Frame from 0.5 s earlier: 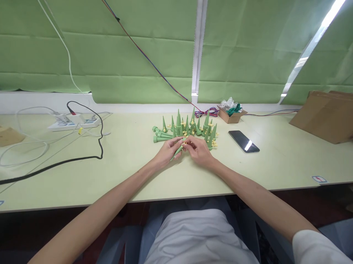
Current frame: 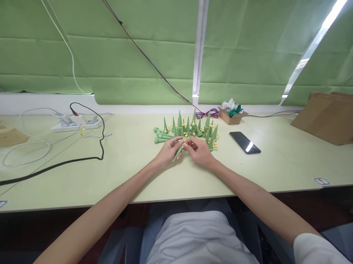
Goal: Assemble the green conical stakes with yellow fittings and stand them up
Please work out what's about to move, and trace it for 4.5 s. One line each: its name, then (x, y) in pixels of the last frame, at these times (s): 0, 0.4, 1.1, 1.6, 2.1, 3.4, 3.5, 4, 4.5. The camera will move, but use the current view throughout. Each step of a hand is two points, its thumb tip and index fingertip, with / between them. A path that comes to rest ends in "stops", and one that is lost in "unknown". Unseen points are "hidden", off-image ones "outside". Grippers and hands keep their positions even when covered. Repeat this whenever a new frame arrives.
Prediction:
small yellow fitting: (185, 144) (187, 143) (193, 135) (188, 143) hidden hidden hidden hidden hidden
small yellow fitting: hidden hidden hidden hidden hidden (188, 149) (188, 149) (187, 140) (186, 141)
left hand: (185, 140)/(186, 139) (184, 145)/(183, 143) (182, 144)/(181, 144) (182, 144)/(181, 144) (182, 144)/(182, 144) (182, 144)/(181, 145) (182, 144)/(181, 145) (183, 146)/(184, 145) (185, 149)/(185, 146)
right hand: (184, 145)/(184, 147) (186, 143)/(187, 147) (192, 137)/(190, 138) (192, 146)/(186, 144) (192, 148)/(185, 147) (190, 149)/(187, 149) (190, 149)/(187, 149) (189, 142)/(184, 139) (187, 144)/(184, 142)

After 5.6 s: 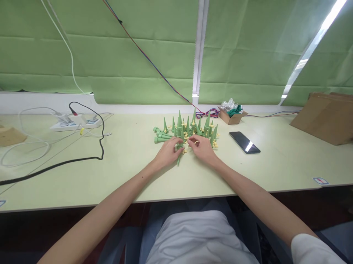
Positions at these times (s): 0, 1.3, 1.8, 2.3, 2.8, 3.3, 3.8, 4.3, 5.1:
left hand: (183, 148)/(184, 144) (181, 139)/(181, 137) (185, 146)/(184, 137) stops
right hand: (188, 141)/(187, 143) (188, 140)/(188, 141) (187, 141)/(186, 143) (187, 139)/(190, 146) (185, 143)/(186, 143) (186, 139)/(190, 151) (186, 142)/(188, 148) (184, 145)/(186, 146) (186, 141)/(189, 147)

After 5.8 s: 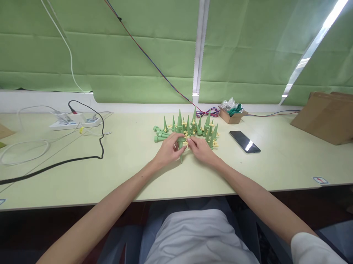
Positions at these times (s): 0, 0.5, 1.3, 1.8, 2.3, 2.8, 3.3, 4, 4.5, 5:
green conical stake: (181, 146) (180, 145) (182, 149) (182, 148) (181, 146) (185, 145) (194, 134) (196, 136) (195, 137) (198, 135)
left hand: (186, 146)/(186, 138) (185, 145)/(185, 138) (186, 147)/(188, 140) (186, 145)/(185, 137) (183, 139)/(177, 137) (184, 138)/(183, 143) (168, 140)/(171, 136) (161, 143)/(166, 137) stops
right hand: (188, 139)/(192, 148) (187, 141)/(188, 144) (188, 138)/(192, 149) (188, 136)/(192, 148) (184, 150)/(181, 143) (186, 141)/(184, 143) (195, 128)/(195, 131) (199, 128)/(197, 132) (196, 130)/(195, 136) (201, 128)/(199, 127)

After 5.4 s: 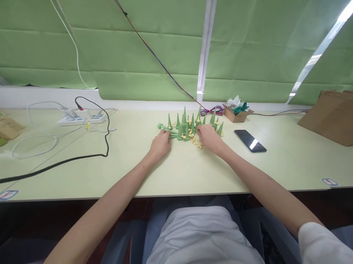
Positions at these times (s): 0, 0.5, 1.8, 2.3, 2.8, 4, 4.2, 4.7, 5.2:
green conical stake: hidden (171, 137) (170, 139) (168, 132) (183, 144) (184, 142) (183, 142) stops
left hand: (168, 140)/(171, 137) (166, 141)/(170, 139) (165, 141)/(167, 143) (168, 129)/(168, 131) (186, 137)/(183, 139) (186, 141)/(185, 140) (185, 140)/(186, 139) (185, 139)/(185, 138) (186, 142)/(187, 141)
right hand: (203, 132)/(199, 136) (199, 139)/(195, 142) (202, 143)/(192, 139) (200, 141)/(195, 139) (196, 144)/(194, 141) (194, 139)/(195, 139) (193, 138)/(195, 138) (191, 139)/(194, 140) (190, 140)/(191, 141)

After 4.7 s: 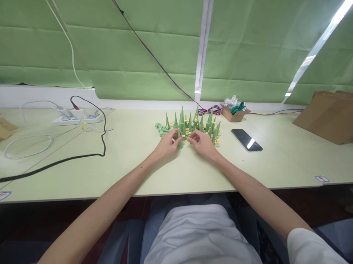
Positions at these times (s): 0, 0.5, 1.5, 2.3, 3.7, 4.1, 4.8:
green conical stake: (180, 140) (181, 139) (181, 141) (183, 142) (183, 136) (184, 135) (185, 134)
left hand: (182, 138)/(182, 138) (183, 141)/(184, 140) (186, 139)/(184, 141) (188, 142)/(187, 141) (183, 130)/(183, 146) unknown
right hand: (189, 139)/(191, 140) (188, 140)/(188, 140) (187, 140)/(188, 144) (188, 138)/(195, 146) (190, 133)/(191, 137) (190, 133)/(193, 138) (191, 134)/(193, 139)

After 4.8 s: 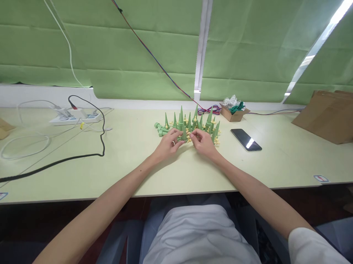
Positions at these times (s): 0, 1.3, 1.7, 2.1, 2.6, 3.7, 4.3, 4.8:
green conical stake: (184, 134) (186, 137) (187, 139) (187, 140) (187, 142) (186, 136) (186, 141) (185, 136)
left hand: (185, 141)/(186, 137) (184, 135)/(182, 147) (185, 137)/(180, 148) (186, 139)/(183, 146) (187, 143)/(183, 144) (184, 137)/(181, 139) (186, 137)/(182, 148) (188, 145)/(185, 144)

